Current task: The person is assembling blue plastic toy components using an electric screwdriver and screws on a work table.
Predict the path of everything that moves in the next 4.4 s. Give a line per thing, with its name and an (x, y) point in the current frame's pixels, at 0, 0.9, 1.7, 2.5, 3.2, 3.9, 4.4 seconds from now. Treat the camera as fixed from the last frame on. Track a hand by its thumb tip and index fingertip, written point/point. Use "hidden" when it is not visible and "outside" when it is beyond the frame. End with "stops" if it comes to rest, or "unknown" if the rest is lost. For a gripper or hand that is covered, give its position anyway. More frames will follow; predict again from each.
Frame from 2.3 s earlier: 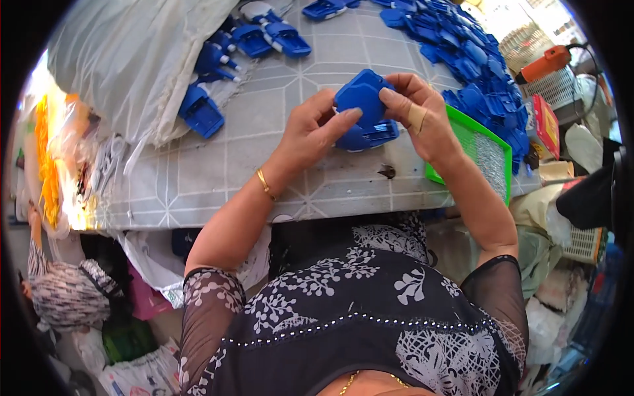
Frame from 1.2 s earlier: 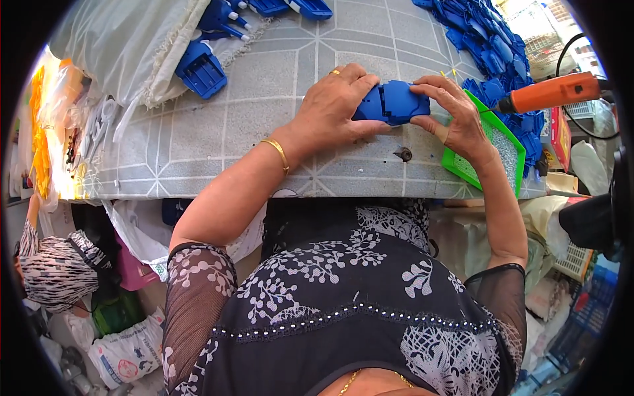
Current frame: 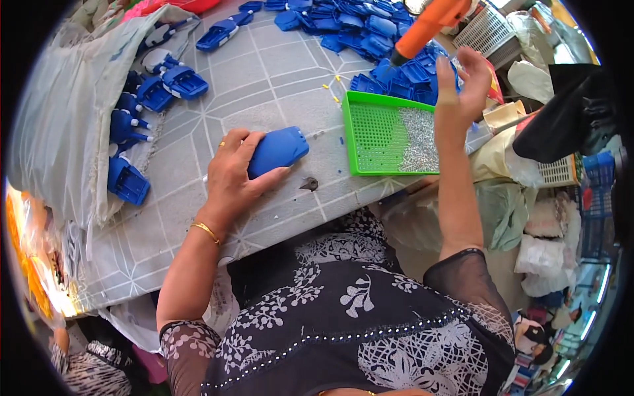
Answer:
orange electric screwdriver: (428, 25) (424, 70) (438, 94) (392, 69) (353, 77) (317, 75) (413, 7)
blue plastic cover: (287, 146) (293, 148) hidden (297, 146) (294, 147) (291, 147) (178, 160)
blue plastic toy body: (267, 154) (271, 154) hidden (277, 153) (275, 153) (274, 153) (167, 179)
right hand: (439, 57)/(460, 51) (383, 64)/(395, 55) (401, 93)/(407, 83) (398, 70)/(390, 56) (330, 69)/(343, 59) (297, 92)/(311, 88) (381, 62)/(395, 56)

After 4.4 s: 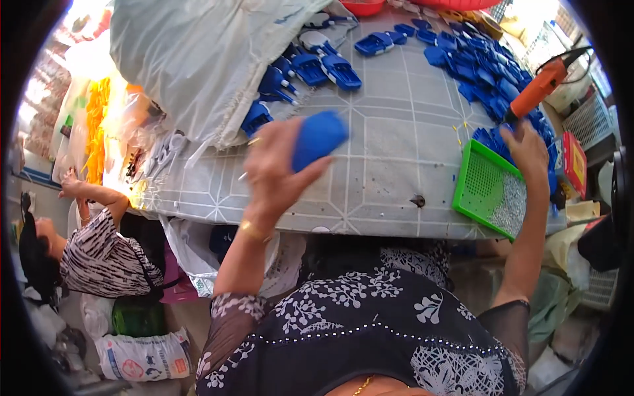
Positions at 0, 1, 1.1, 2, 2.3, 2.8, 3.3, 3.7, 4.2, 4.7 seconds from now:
orange electric screwdriver: (538, 87) (569, 144) stops
blue plastic toy body: (339, 71) (389, 134) (390, 138) (391, 164) (387, 174) stops
blue plastic cover: hidden hidden hidden (454, 90) (391, 141) (391, 164) (412, 165) (411, 165) (411, 166) (407, 169)
left hand: (324, 161)/(302, 124) (228, 246)/(213, 234) (226, 242)/(214, 231) (392, 188)/(391, 146) (383, 137)/(382, 118) (384, 157)/(392, 148) (391, 189)/(392, 145) (392, 187)/(392, 146) (392, 187)/(391, 147) (394, 189)/(395, 154)
right hand: (503, 125)/(514, 123) (401, 159)/(399, 136) (404, 164)/(400, 142) (456, 94)/(457, 88) (412, 137)/(408, 132) (407, 183)/(394, 156) (418, 184)/(418, 155) (419, 184)/(417, 156) (419, 186)/(415, 158) (414, 190)/(406, 164)

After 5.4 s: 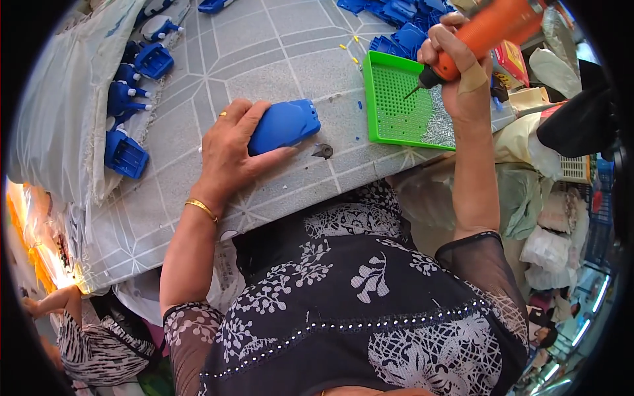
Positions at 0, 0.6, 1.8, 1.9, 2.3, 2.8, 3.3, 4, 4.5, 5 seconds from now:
orange electric screwdriver: (482, 35) (495, 50) (488, 61) (488, 53) (357, 29) (332, 34) (275, 48) outside (507, 12) (507, 12)
blue plastic toy body: (272, 130) (271, 130) (272, 130) (273, 129) (277, 129) (278, 128) (282, 129) (120, 231) (167, 276) hidden
blue plastic cover: (296, 120) (296, 120) (296, 121) (297, 122) (300, 120) (300, 119) (302, 120) (124, 202) hidden hidden
blue plastic toy body: (153, 60) (153, 60) (153, 60) (153, 60) (153, 60) (153, 60) (153, 60) (153, 60) (153, 60) (208, 102)
left hand: (289, 152)/(270, 107) (284, 151)/(267, 106) (287, 152)/(270, 106) (288, 152)/(270, 105) (292, 150)/(273, 105) (295, 151)/(273, 106) (296, 151)/(275, 106) (152, 232)/(100, 214) (174, 281)/(155, 284) (199, 219)/(163, 181)
right hand: (444, 38)/(443, 17) (460, 51)/(457, 30) (457, 53)/(462, 50) (460, 42)/(462, 40) (345, 20)/(361, 14) (340, 24)/(356, 18) (323, 50)/(338, 40) (424, 8)/(420, 4) (172, 57)/(182, 36) (251, 115)/(236, 100)

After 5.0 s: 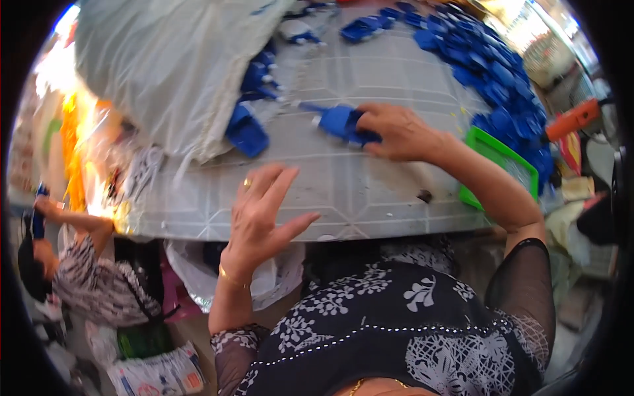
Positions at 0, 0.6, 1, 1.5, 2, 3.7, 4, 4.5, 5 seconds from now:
blue plastic toy body: (344, 123) (406, 160) (403, 166) (403, 166) (400, 163) (398, 169) stops
blue plastic cover: hidden hidden (419, 108) (406, 155) (425, 162) (424, 168) stops
left hand: (311, 216)/(293, 172) (403, 179)/(399, 139) (403, 160)/(391, 114) (401, 166)/(398, 137) (404, 187)/(402, 143) (402, 188)/(407, 150) stops
right hand: (371, 147)/(363, 130) (481, 116)/(474, 108) (437, 116)/(436, 99) (421, 171)/(404, 139) (428, 182)/(428, 155) (436, 187)/(423, 164) stops

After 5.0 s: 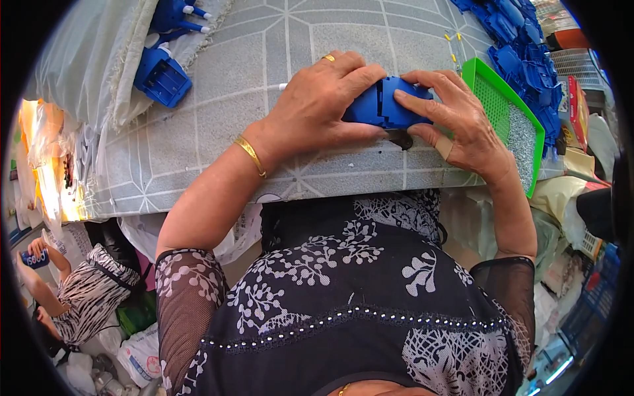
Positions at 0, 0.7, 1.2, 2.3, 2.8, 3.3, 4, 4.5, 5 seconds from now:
orange electric screwdriver: (570, 40) (570, 40) (570, 40) (547, 65) (576, 111) (571, 110) (578, 107) (560, 88) (562, 97)
right hand: (418, 129)/(400, 97) (416, 131)/(398, 100) (403, 123)/(390, 93) (553, 22)/(552, 21) (526, 73)/(534, 75) (515, 72)/(529, 73) (540, 68)/(535, 65) (557, 112)/(542, 84) (516, 60)/(515, 61)

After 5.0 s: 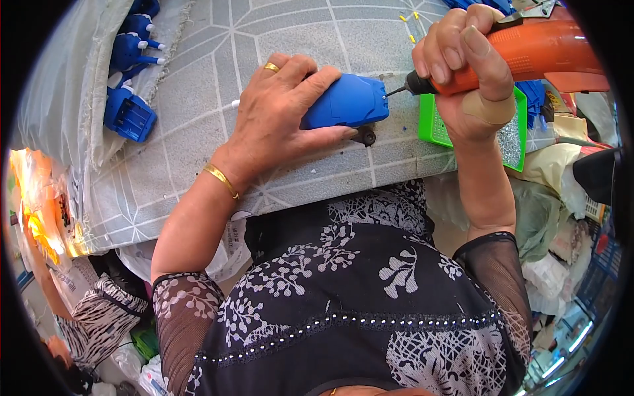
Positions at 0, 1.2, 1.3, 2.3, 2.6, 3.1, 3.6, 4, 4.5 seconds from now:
orange electric screwdriver: (527, 52) (530, 63) (529, 62) (527, 59) (524, 56) (535, 43) (545, 11) hidden hidden
blue plastic toy body: (332, 102) (335, 100) (335, 100) (336, 104) (336, 104) (332, 99) (151, 276) (160, 253) hidden
blue plastic cover: (363, 98) (370, 97) (370, 97) (367, 102) (367, 102) (363, 97) (150, 262) hidden hidden
blue plastic toy body: (129, 114) (129, 114) (129, 114) (129, 114) (129, 114) (129, 114) (129, 114) (137, 112) (188, 108)
left hand: (339, 135)/(337, 78) (352, 122)/(373, 92) (352, 122)/(372, 92) (349, 131)/(362, 77) (352, 133)/(362, 78) (356, 124)/(358, 72) (164, 273)/(141, 259) (172, 250)/(157, 244) (199, 155)/(155, 106)
right hand: (464, 22)/(468, 25) (529, 92)/(513, 51) (528, 92)/(512, 52) (453, 29)/(465, 38) (452, 47)/(452, 38) (499, 20)/(496, 25) (307, 57)/(299, 28) (160, 118)/(158, 77) (219, 116)/(180, 90)

